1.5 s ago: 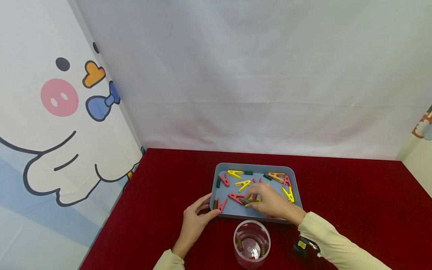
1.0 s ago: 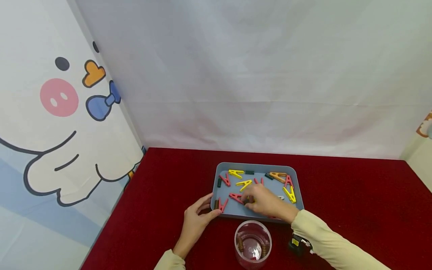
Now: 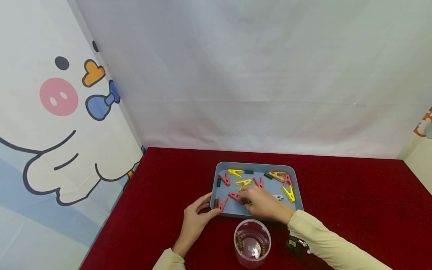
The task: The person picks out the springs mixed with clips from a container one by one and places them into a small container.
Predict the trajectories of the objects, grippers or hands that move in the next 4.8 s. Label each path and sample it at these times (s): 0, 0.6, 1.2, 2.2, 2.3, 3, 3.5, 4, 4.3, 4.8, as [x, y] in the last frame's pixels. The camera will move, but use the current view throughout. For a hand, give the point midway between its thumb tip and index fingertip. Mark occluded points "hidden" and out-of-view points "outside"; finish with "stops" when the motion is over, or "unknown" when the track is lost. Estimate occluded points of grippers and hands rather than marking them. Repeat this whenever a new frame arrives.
brown coil spring: [246, 201] [246, 202] [246, 203] [248, 202] [248, 202] [250, 202] [252, 204] [255, 206] [255, 209] [255, 216]
right hand: [238, 199] [243, 200] [240, 201] [241, 200] [242, 200] [243, 201] [246, 202] [247, 204] [248, 207] [248, 214]

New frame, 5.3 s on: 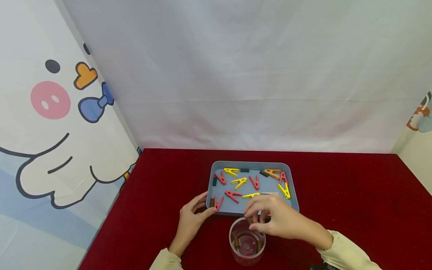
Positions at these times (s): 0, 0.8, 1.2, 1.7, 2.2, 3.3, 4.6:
brown coil spring: [250, 221] [250, 229] [247, 232] [244, 235] stops
right hand: [242, 219] [242, 228] [242, 232] [237, 220] [230, 207] [219, 200] [210, 198]

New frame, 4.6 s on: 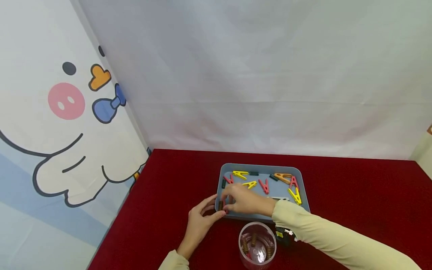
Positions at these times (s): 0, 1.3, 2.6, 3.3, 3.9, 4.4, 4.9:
brown coil spring: [221, 205] [221, 205] [222, 205] [225, 204] [229, 205] [235, 207] [244, 209]
right hand: [219, 201] [218, 206] [217, 203] [222, 203] [225, 204] [229, 206] [238, 208]

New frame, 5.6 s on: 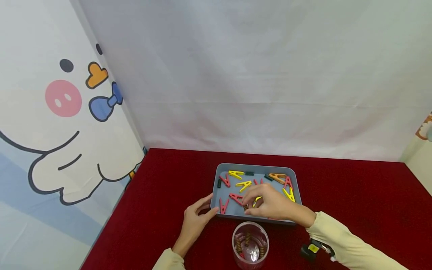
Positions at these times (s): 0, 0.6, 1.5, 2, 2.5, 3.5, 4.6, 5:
brown coil spring: [246, 207] [250, 210] [254, 222] [255, 229] [256, 235] [254, 245] [249, 254] [249, 254]
right hand: [239, 206] [244, 209] [247, 221] [248, 228] [248, 232] [248, 239] [258, 202] [259, 195]

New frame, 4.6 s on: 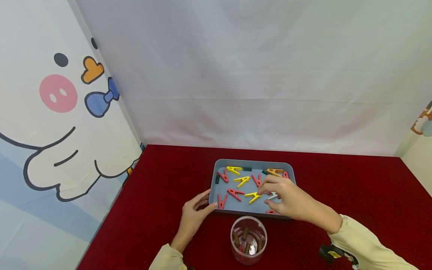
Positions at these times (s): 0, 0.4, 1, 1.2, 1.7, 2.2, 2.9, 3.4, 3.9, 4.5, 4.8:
dark green coil spring: [265, 172] [265, 172] [265, 172] [265, 172] [265, 172] [266, 172] [267, 173] [267, 175] [268, 178] [269, 181] [270, 183]
right hand: [256, 197] [257, 191] [258, 183] [258, 181] [258, 176] [257, 173] [260, 174] [260, 176] [261, 177] [264, 180] [264, 182]

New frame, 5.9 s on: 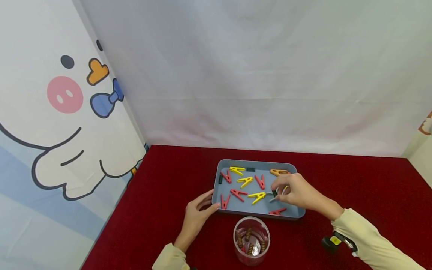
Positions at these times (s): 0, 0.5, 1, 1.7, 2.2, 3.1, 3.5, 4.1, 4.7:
dark green coil spring: [275, 194] [274, 199] [271, 204] [269, 210] [267, 217] [262, 227] [259, 232] [256, 233] [252, 236]
right hand: [268, 191] [267, 196] [264, 201] [261, 207] [259, 213] [255, 223] [251, 228] stops

